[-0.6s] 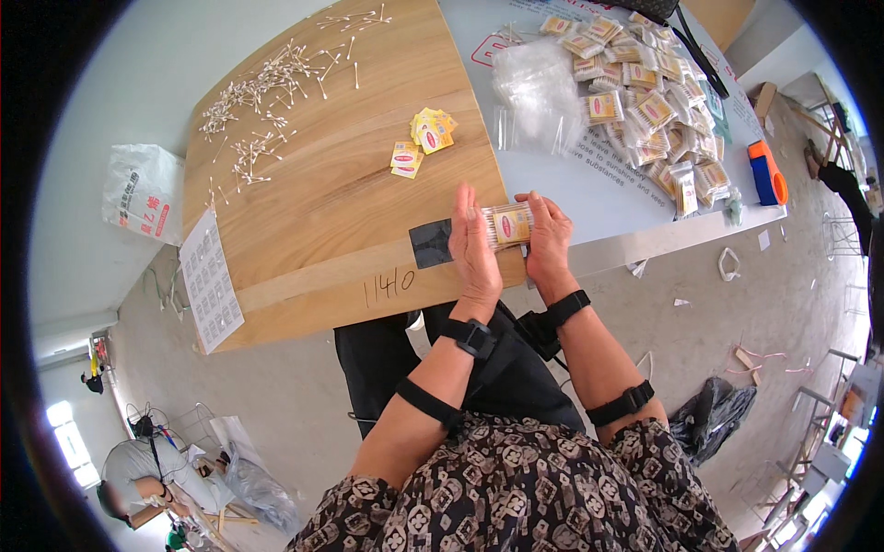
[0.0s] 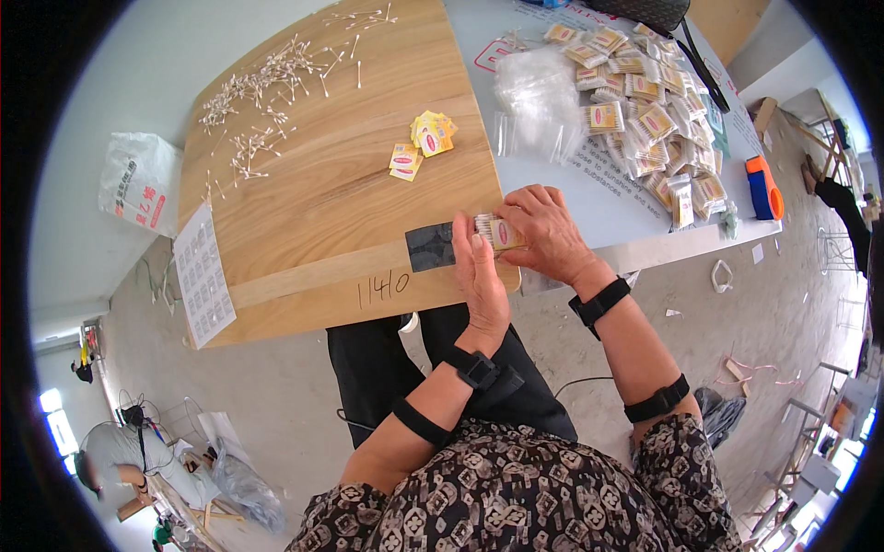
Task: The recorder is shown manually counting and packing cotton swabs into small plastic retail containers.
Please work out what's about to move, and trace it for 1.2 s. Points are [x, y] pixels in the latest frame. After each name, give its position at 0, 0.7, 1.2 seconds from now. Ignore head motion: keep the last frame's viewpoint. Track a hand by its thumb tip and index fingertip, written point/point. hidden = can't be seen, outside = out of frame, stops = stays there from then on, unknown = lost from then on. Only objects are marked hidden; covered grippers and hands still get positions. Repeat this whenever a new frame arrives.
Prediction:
left hand: [483, 234]/[480, 201] [446, 208]/[476, 209] [462, 210]/[482, 212]

